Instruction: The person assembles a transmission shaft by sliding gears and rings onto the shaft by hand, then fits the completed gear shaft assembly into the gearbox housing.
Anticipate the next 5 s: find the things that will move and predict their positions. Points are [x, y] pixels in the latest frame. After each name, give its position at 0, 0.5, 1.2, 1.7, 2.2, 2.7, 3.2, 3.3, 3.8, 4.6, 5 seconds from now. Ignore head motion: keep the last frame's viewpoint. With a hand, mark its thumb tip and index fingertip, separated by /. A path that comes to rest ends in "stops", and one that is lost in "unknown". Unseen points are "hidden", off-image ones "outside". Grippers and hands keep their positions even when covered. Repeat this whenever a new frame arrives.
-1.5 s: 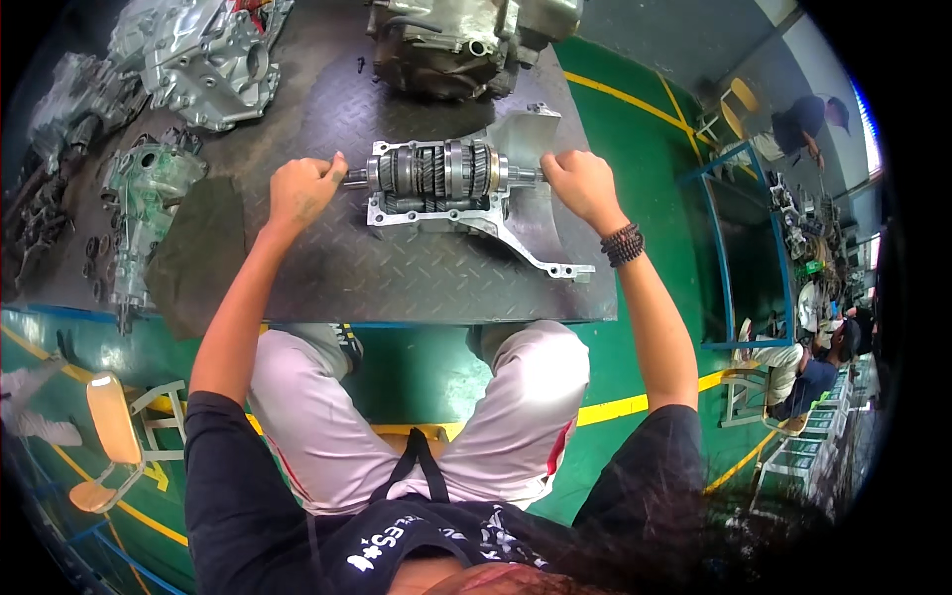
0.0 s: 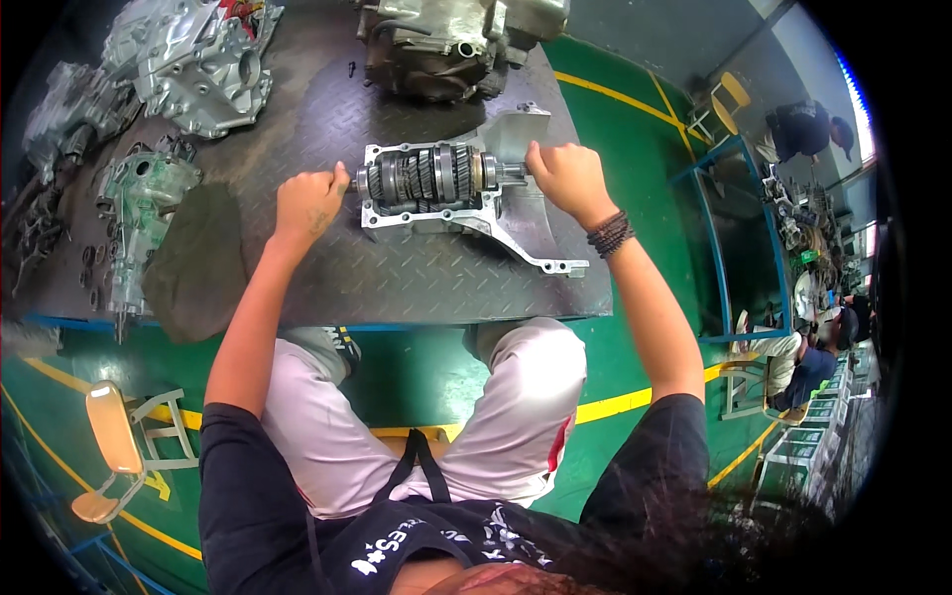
steel gear shaft assembly: [434, 174] [428, 171] [426, 172] [429, 172] [426, 171] [431, 172] [437, 175] [435, 174] [452, 176] [437, 222] [376, 229]
left hand: [344, 165]/[327, 193] [340, 163]/[324, 190] [340, 165]/[325, 192] [342, 165]/[325, 192] [338, 164]/[320, 191] [345, 166]/[330, 195] [345, 165]/[330, 195] [344, 171]/[327, 196] [360, 160]/[344, 177] [339, 245]/[338, 276] [301, 258]/[310, 290]
right hand: [531, 146]/[547, 171] [478, 188]/[472, 141] [477, 193]/[470, 143] [494, 179]/[487, 147] [487, 181]/[487, 155] [522, 176]/[542, 174] [531, 168]/[546, 183] [530, 162]/[546, 181] [544, 154]/[567, 180] [572, 152]/[602, 177] [483, 115]/[535, 128]

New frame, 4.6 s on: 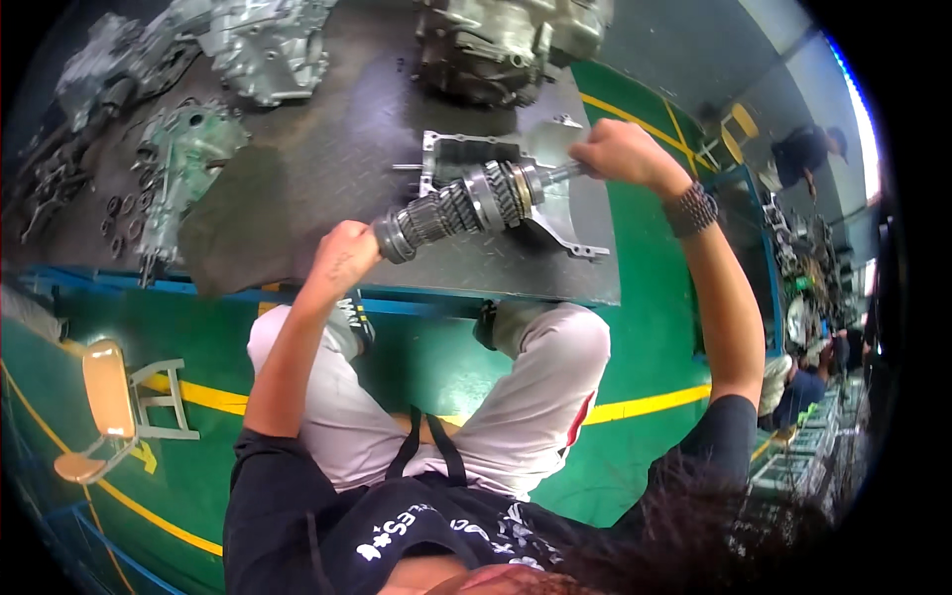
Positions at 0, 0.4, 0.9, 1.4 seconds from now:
steel gear shaft assembly: [467, 205] [420, 208] [399, 194] [389, 181]
left hand: [377, 227]/[371, 257] [341, 238]/[345, 271] [350, 235]/[364, 260] [354, 225]/[376, 227]
right hand: [573, 150]/[595, 170] [514, 120]/[548, 131] [447, 63]/[487, 53] [422, 43]/[442, 37]

